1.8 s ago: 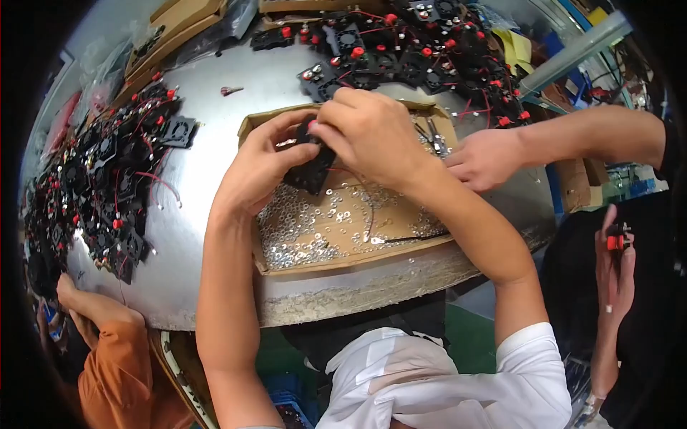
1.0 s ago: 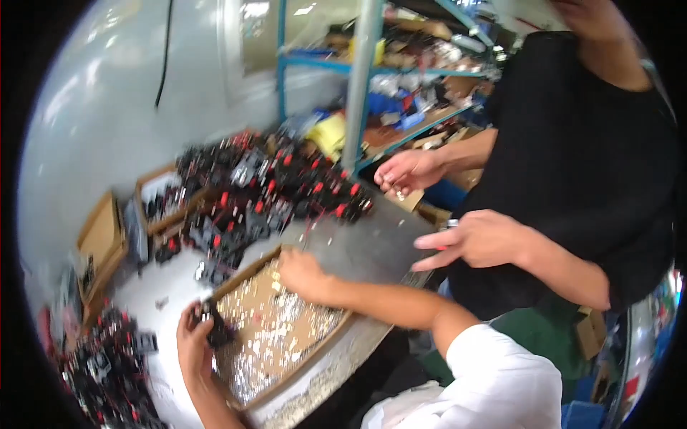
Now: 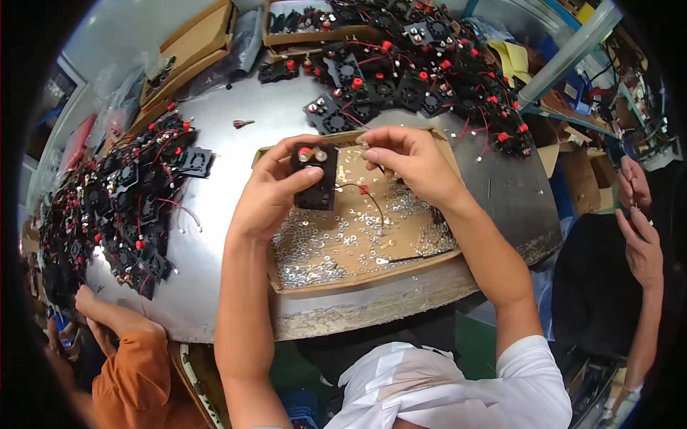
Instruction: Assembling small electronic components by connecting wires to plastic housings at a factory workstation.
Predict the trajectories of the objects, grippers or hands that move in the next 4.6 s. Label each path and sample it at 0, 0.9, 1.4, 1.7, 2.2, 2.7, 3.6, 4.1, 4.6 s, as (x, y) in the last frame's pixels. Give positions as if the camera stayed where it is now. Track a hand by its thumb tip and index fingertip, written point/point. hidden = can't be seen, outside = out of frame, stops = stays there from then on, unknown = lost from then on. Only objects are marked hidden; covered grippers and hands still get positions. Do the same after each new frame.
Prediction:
black fan panel with terminals and red lead: (315, 177) (316, 179) (307, 189) (328, 174) (320, 173) (329, 178) (329, 173) (340, 182) (327, 168)
short black wire with ring terminal: (379, 168) (356, 181) (360, 180) (362, 179) (356, 187) (362, 195) (362, 181) (369, 176) (374, 169)
left hand: (317, 169)/(313, 137) (323, 165)/(322, 144) (311, 178)/(310, 156) (337, 165)/(337, 144) (318, 161)/(328, 125) (328, 170)/(342, 132) (338, 161)/(339, 138) (347, 168)/(348, 146) (326, 151)/(330, 123)
right hand: (368, 154)/(358, 142) (342, 171)/(335, 167) (324, 177)/(331, 169) (353, 170)/(355, 174) (423, 145)/(406, 141) (368, 231)/(359, 221) (372, 161)/(367, 164) (368, 176)/(370, 177) (399, 175)/(398, 178)

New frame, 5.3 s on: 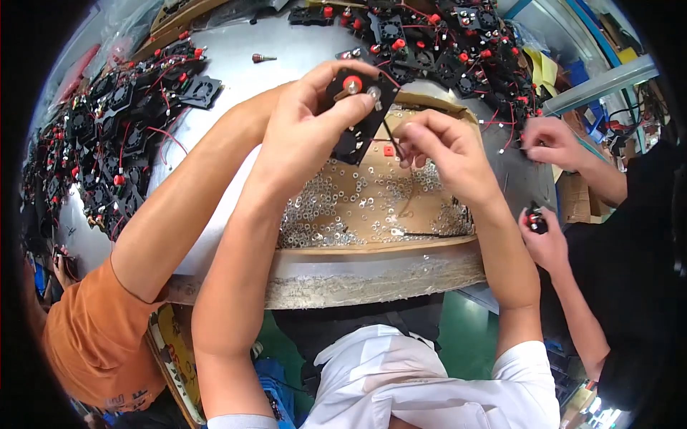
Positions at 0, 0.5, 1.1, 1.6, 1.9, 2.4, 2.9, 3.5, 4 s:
black fan panel with terminals and red lead: (359, 116) (351, 125) (324, 103) (329, 105) (323, 104) (336, 113) (344, 123) (360, 138) (354, 144)
short black wire with ring terminal: (389, 131) (382, 129) (368, 94) (372, 103) (367, 105) (372, 120) (380, 133) (396, 150) hidden
left hand: (371, 100)/(374, 76) (362, 106)/(366, 86) (327, 75)/(338, 62) (333, 79)/(342, 65) (330, 79)/(337, 66) (344, 93)/(349, 76) (356, 105)/(362, 88) (374, 119)/(377, 107) (369, 126)/(377, 113)
right hand: (407, 132)/(396, 140) (390, 142)/(391, 146) (413, 140)/(407, 140) (351, 201)/(356, 192) (353, 203)/(354, 191) (406, 121)/(399, 117) (382, 101)/(375, 98) (386, 119)/(380, 113) (383, 127)/(376, 115)

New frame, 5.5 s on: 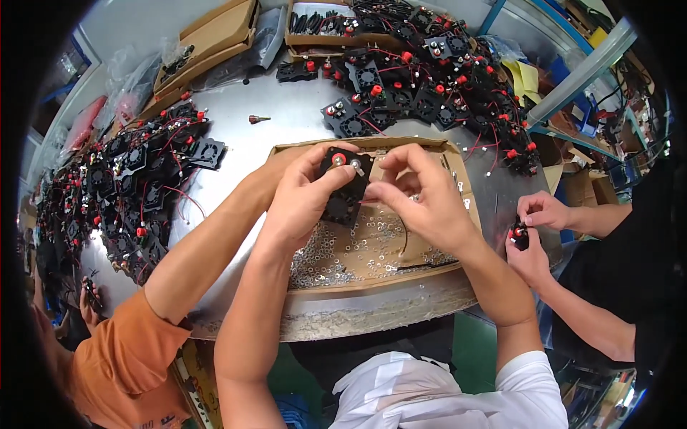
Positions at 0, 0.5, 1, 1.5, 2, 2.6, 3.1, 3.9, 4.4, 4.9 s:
black fan panel with terminals and red lead: (346, 187) (342, 187) (324, 168) (329, 166) (319, 168) (338, 178) (355, 196) (358, 192) (390, 188) (367, 186)
short black wire with ring terminal: hidden hidden (362, 162) (360, 164) (358, 165) (375, 183) (389, 203) (391, 199) hidden hidden
left hand: (352, 169)/(355, 151) (346, 164)/(349, 147) (328, 145)/(335, 126) (333, 148)/(334, 125) (322, 146)/(325, 124) (342, 160)/(346, 136) (365, 179)/(368, 163) (368, 184)/(374, 159) (396, 172)/(396, 152) (382, 177)/(379, 152)
right hand: (377, 187)/(384, 169) (372, 194)/(371, 182) (373, 219)/(369, 211) (359, 222)/(349, 215) (356, 221)/(351, 216) (413, 149)/(403, 140) (384, 184)/(376, 174) (379, 178)/(379, 162) (411, 159)/(406, 154) (382, 172)/(380, 153)

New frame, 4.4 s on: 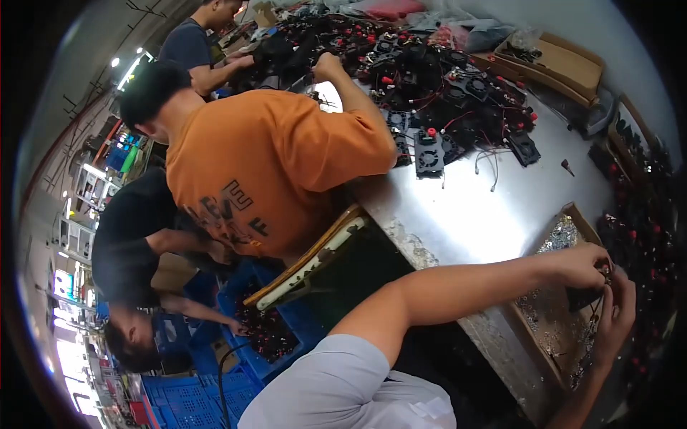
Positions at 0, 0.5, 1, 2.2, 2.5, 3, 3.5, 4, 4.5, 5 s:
black fan panel with terminals and red lead: (588, 290) (585, 276) (572, 272) (395, 36) hidden hidden hidden hidden hidden hidden
black fan panel with terminals and red lead: (602, 219) (602, 219) (602, 219) (602, 219) (602, 219) (602, 219) (602, 219) (593, 217) (615, 219) (590, 255)
left hand: (603, 284)/(607, 271) (596, 279)/(602, 261) (575, 266)/(591, 248) (415, 40)/(400, 17) (545, 155)/(546, 132) (531, 184)/(550, 176) (551, 189)/(562, 180) (560, 211)/(574, 205) (574, 215)/(575, 201) (593, 237)/(597, 224)
right hand: (611, 285)/(612, 278) (599, 276)/(607, 264) (590, 264)/(594, 262) (617, 304)/(628, 291) (614, 309)/(617, 300) (589, 306)/(592, 298) (590, 305)/(590, 290) (593, 207)/(596, 187) (612, 205)/(618, 190) (597, 247)/(607, 229)

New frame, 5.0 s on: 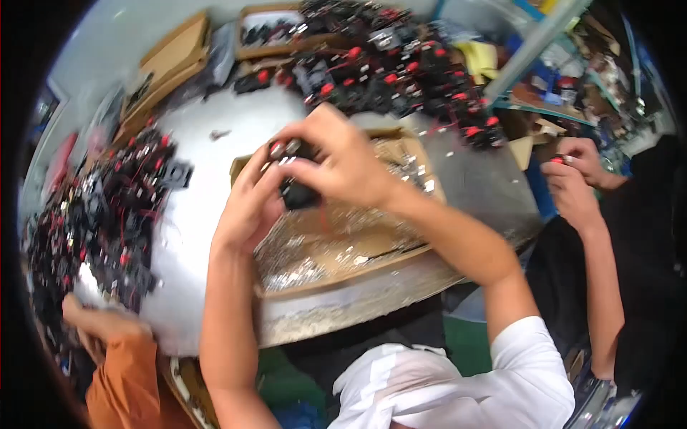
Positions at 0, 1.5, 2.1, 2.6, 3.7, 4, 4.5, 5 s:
black fan panel with terminals and red lead: (296, 175) (243, 175) (239, 176) (243, 177) (260, 171) (257, 176) stops
left hand: (276, 164)/(284, 140) (224, 154)/(250, 137) (221, 150)/(250, 137) (226, 147)/(251, 143) (249, 154)/(257, 134) (243, 158)/(252, 141) (247, 155)/(258, 142) (246, 154)/(261, 142)
right hand: (292, 164)/(284, 139) (365, 182)/(349, 176) (339, 208)/(327, 203) (312, 255)/(293, 249) (335, 207)/(324, 201) (341, 220)/(334, 210) (362, 175)/(361, 168) (324, 211)/(321, 205)

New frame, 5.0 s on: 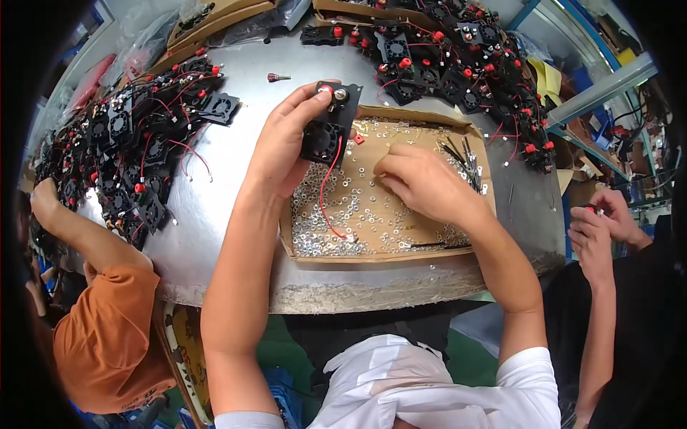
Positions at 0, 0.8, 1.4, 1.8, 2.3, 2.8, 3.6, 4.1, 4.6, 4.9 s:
black fan panel with terminals and red lead: (330, 123) (338, 123) (328, 119) (325, 119) (332, 123) (343, 142) (352, 147) (354, 151) (334, 140) (336, 134)
small brass solder lug: hidden hidden hidden hidden (381, 136) (402, 133) (361, 126) (365, 128) (337, 111) hidden
left hand: (325, 95)/(340, 88) (334, 98)/(345, 84) (321, 99)/(330, 80) (319, 97)/(329, 80) (328, 101)/(336, 84) (346, 130)/(348, 109) (363, 133)/(365, 115) (365, 138)/(372, 119) (335, 118)/(346, 106) (335, 112)/(346, 99)
right hand: (386, 181)/(384, 174) (394, 158)/(389, 153) (369, 132)/(368, 128) (369, 141)/(375, 138) (391, 142)/(378, 134) (404, 135)/(396, 132) (370, 127)/(369, 124) (374, 122)/(375, 109) (380, 120)/(384, 108) (379, 197)/(381, 190)

